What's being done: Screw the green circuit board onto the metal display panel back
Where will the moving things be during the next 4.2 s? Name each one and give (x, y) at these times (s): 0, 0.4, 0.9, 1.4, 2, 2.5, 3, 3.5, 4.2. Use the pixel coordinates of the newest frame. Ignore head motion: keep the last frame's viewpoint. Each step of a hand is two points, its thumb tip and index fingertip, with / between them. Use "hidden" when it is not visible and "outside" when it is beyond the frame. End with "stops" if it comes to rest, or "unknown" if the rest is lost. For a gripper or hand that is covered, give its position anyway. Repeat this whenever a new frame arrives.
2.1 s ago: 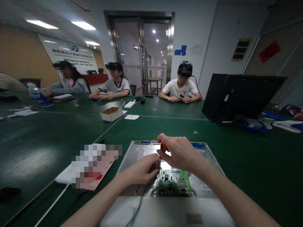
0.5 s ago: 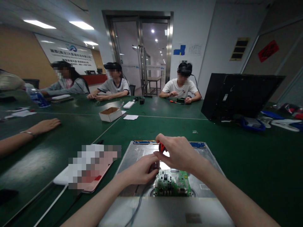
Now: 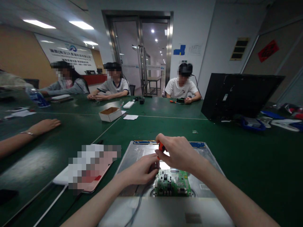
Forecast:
orange and black screwdriver: (161, 149) (161, 149) (161, 148) (161, 148) (162, 147) (165, 143) (166, 142) (166, 143) (169, 146)
left hand: (155, 171)/(159, 170) (156, 171)/(159, 169) (155, 172)/(159, 170) (155, 172)/(158, 170) (155, 172)/(159, 170) (151, 172)/(157, 168) (153, 158)/(157, 156) (153, 160)/(155, 163) (156, 183)/(158, 187)
right hand: (159, 152)/(159, 147) (161, 153)/(158, 146) (161, 152)/(157, 145) (161, 153)/(157, 145) (160, 150)/(158, 143) (163, 146)/(161, 138) (163, 144)/(162, 138) (163, 145)/(161, 138) (167, 151)/(164, 142)

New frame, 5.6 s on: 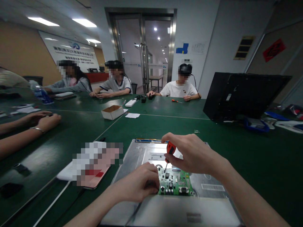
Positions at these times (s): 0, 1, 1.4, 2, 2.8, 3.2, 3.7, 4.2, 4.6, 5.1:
orange and black screwdriver: (170, 150) (165, 149) (164, 149) (165, 149) (164, 149) (164, 149) (166, 147) (168, 152) (166, 158) (161, 164)
left hand: (155, 193)/(160, 195) (155, 170)/(157, 172) (155, 170)/(159, 171) (155, 169)/(159, 171) (156, 169)/(159, 171) (156, 169)/(159, 171) (157, 169)/(157, 171) (156, 190)/(157, 191) (157, 194)/(159, 195) (158, 196)/(157, 192)
right hand: (169, 155)/(162, 144) (163, 154)/(158, 146) (163, 154)/(158, 146) (162, 154)/(159, 146) (160, 153)/(159, 147) (162, 152)/(160, 147) (163, 151)/(161, 145) (164, 158)/(163, 150) (162, 165)/(160, 156) (159, 173)/(154, 167)

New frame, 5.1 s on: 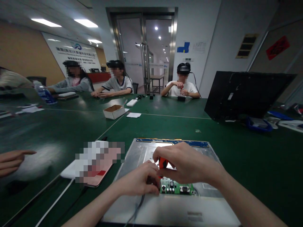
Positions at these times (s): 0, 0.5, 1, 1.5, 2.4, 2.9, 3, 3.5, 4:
orange and black screwdriver: (163, 163) (162, 165) (162, 166) (162, 167) (162, 167) (163, 169) (163, 169) (164, 169) (166, 168)
right hand: (160, 172)/(156, 166) (160, 172)/(157, 167) (160, 174)/(158, 169) (159, 175)/(157, 168) (159, 176)/(157, 168) (161, 175)/(159, 169) (159, 174)/(159, 169) (161, 174)/(163, 171) (162, 174)/(165, 171)

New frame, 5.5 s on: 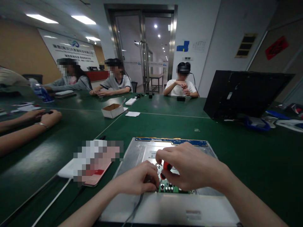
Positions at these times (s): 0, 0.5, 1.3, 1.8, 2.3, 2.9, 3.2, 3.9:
right hand: (166, 174)/(163, 169) (169, 178)/(164, 171) (161, 176)/(167, 173) (162, 173)/(165, 170) (170, 177)/(167, 172) (163, 179)/(165, 169) (162, 176)/(165, 169) (164, 175)/(165, 168)

